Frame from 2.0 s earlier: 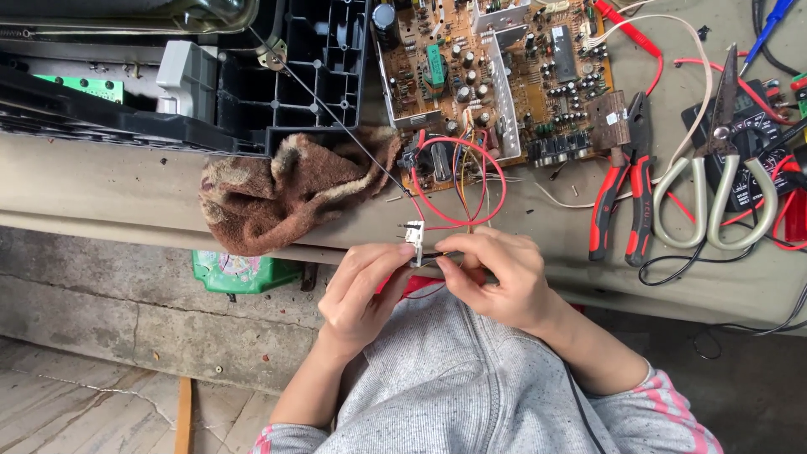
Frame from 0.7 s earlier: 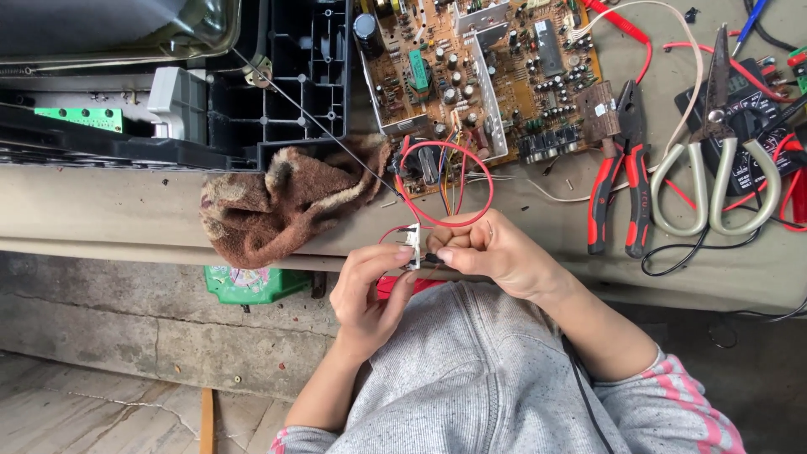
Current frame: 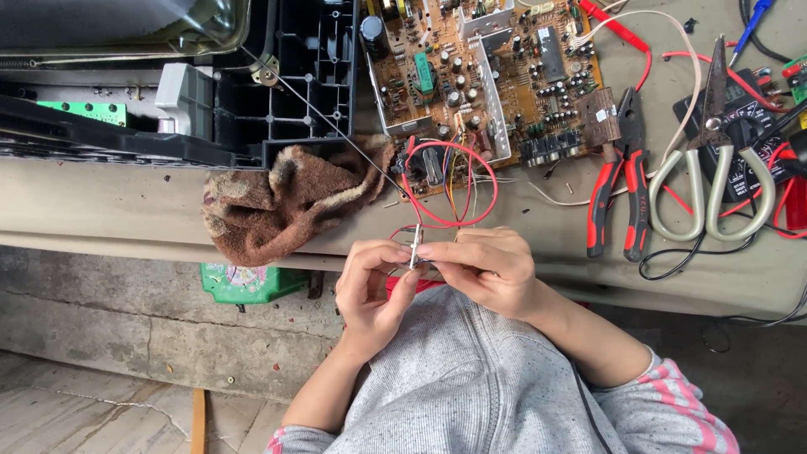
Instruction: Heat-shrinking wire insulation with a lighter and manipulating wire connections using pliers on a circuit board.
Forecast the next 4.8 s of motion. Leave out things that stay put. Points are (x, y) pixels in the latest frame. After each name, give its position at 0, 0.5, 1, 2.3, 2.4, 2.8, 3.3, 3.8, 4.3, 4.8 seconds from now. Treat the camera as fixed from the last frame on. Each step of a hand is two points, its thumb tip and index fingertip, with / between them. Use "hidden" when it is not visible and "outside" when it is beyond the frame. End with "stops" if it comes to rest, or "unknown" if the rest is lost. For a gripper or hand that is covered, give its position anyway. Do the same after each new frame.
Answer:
small white circuit board with attached wires: (415, 246) (415, 245) (414, 253) (400, 251) (401, 252) (410, 247) (411, 248) (399, 262) (396, 276) (401, 274)
left hand: (412, 270)/(400, 256) (412, 268)/(400, 255) (418, 278)/(417, 270) (402, 260)/(399, 268) (401, 261)/(399, 268) (402, 258)/(403, 268) (400, 258)/(400, 272) (402, 281)/(387, 278) (406, 294)/(391, 292) (408, 285)/(396, 289)
right hand: (432, 256)/(417, 248) (430, 254)/(426, 250) (438, 274)/(446, 273) (419, 261)/(412, 259) (421, 258)/(418, 259) (429, 244)/(433, 250) (430, 240)/(435, 249) (429, 265)/(415, 241) (422, 297)/(429, 305) (435, 304)/(461, 311)

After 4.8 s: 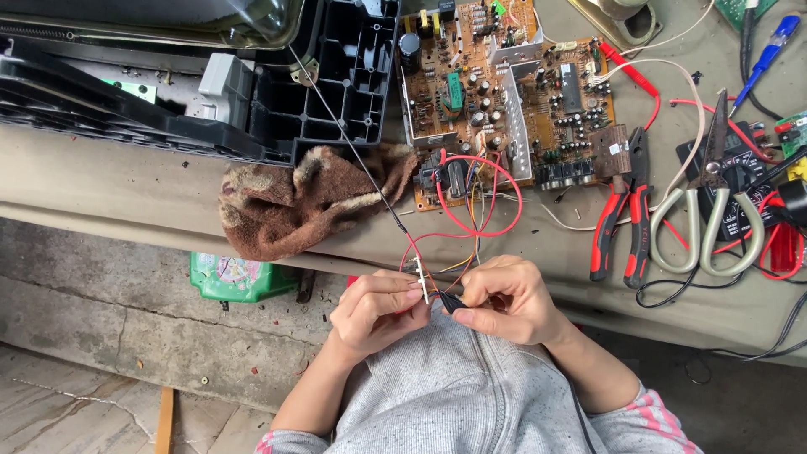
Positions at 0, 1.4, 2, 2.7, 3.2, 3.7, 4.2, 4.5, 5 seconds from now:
small white circuit board with attached wires: (421, 279) (418, 266) (419, 271) (429, 271) (422, 250) (429, 248) (433, 258) (437, 265) (439, 270)
left hand: (427, 290)/(417, 292) (413, 277)/(416, 283) (420, 276)/(419, 289) (430, 292)/(413, 282) (412, 271)/(415, 262) (419, 258)/(419, 270) (420, 277)/(418, 265) (430, 286)/(413, 264) (445, 295)/(432, 278)
right hand: (453, 310)/(476, 320) (450, 271)/(449, 266) (448, 264)/(456, 275) (468, 281)/(474, 300) (443, 321)/(451, 312) (435, 327)/(456, 321) (443, 328)/(453, 295) (483, 306)/(464, 284) (473, 286)/(470, 274)

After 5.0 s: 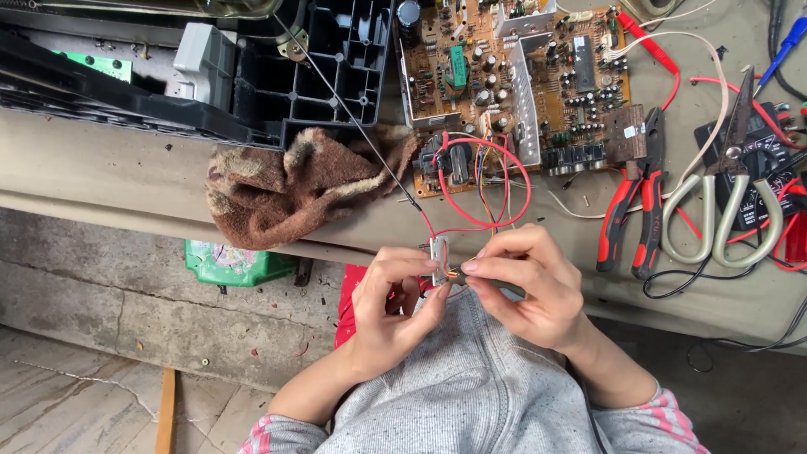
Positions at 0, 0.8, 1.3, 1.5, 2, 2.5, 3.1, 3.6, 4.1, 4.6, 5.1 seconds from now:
small white circuit board with attached wires: (439, 261) (426, 252) (411, 238) (408, 232) (399, 249) (377, 276) (373, 273) (374, 274) (375, 273) (378, 280) (393, 279)
pliers with red and black handles: (642, 187) (642, 187) (641, 183) (643, 194) (648, 263) (501, 283) (478, 280) (478, 281) (484, 285) (495, 303) (496, 323)
left hand: (444, 287)/(431, 269) (426, 271)/(424, 259) (389, 247)/(398, 234) (393, 247)/(412, 238) (385, 262)/(380, 243) (368, 287)/(390, 265) (372, 286)/(383, 274) (373, 287)/(383, 273) (381, 294)/(380, 264) (387, 304)/(376, 254) (385, 293)/(382, 272)
right hand: (474, 279)/(472, 265) (577, 270)/(590, 223) (596, 221)/(622, 234) (625, 232)/(635, 238) (625, 358)/(620, 344) (513, 308)/(521, 291) (483, 299)/(519, 283) (479, 299)/(517, 285) (504, 292)/(528, 294) (538, 339)/(529, 351) (567, 373)/(566, 378)

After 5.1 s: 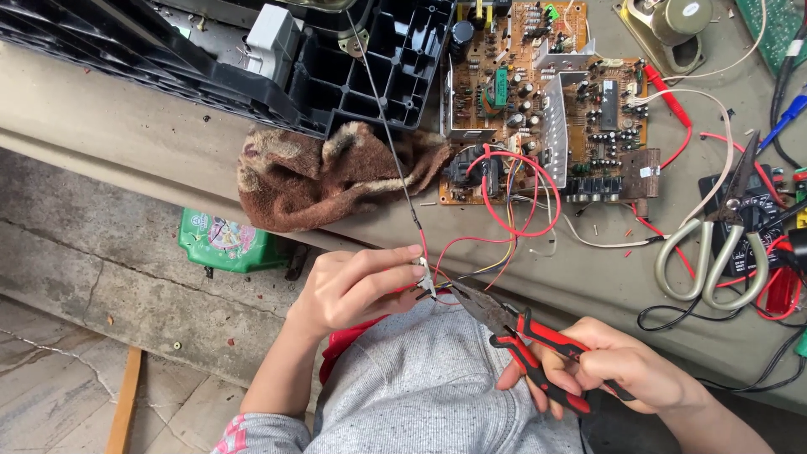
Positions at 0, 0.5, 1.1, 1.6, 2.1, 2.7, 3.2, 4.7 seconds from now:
small white circuit board with attached wires: (426, 277) (413, 282) (411, 281) (412, 281) (416, 272) (412, 261) (414, 261) (429, 246)
pliers with red and black handles: (516, 333) (531, 314) (519, 328) (515, 328) (514, 334) (498, 330) (488, 326) (490, 313)
left hand: (416, 290)/(417, 269) (420, 306)/(401, 269) (411, 300)/(399, 271) (410, 302)/(400, 272) (411, 295)/(418, 277) (401, 280)/(414, 284) (371, 279)/(408, 288) (418, 268)/(424, 271)
right hand: (581, 387)/(579, 392) (560, 368)/(554, 381) (564, 374)/(553, 390) (561, 376)/(552, 388) (546, 370)/(554, 387) (534, 373)/(528, 389) (527, 368)/(522, 384) (525, 371)/(519, 381)

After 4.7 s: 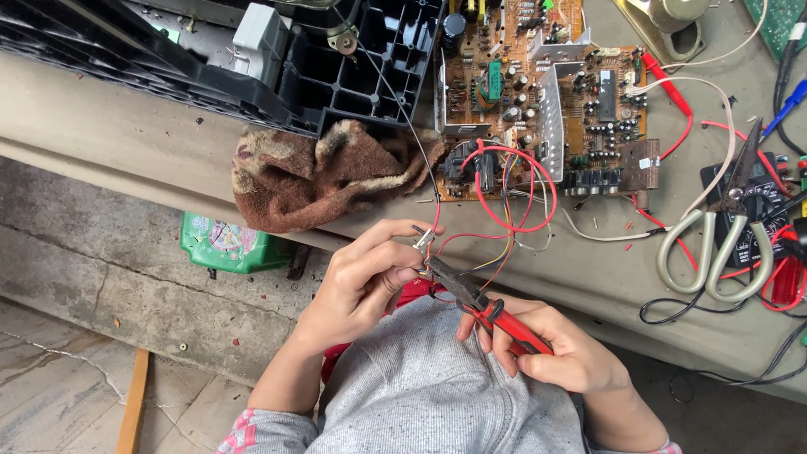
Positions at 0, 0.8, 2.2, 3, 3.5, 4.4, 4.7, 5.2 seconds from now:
small white circuit board with attached wires: (424, 243) (420, 256) (432, 255) (431, 254) (432, 257) (421, 260) (417, 261) (424, 258)
pliers with red and black handles: (488, 310) (498, 325) (520, 314) (513, 310) (516, 311) (511, 328) (508, 327) (514, 311)
left hand: (413, 266)/(420, 269) (388, 277)/(398, 290) (426, 287)/(437, 296) (426, 284)/(439, 294) (429, 293)/(440, 293) (404, 272)/(433, 282) (405, 272)/(429, 281) (381, 282)/(424, 278)
right hand: (524, 367)/(518, 378) (541, 382)/(541, 387) (528, 340)/(535, 335) (521, 321)/(533, 322) (531, 318)/(547, 326) (547, 389)/(533, 400) (530, 370)/(520, 373) (522, 321)/(535, 315)

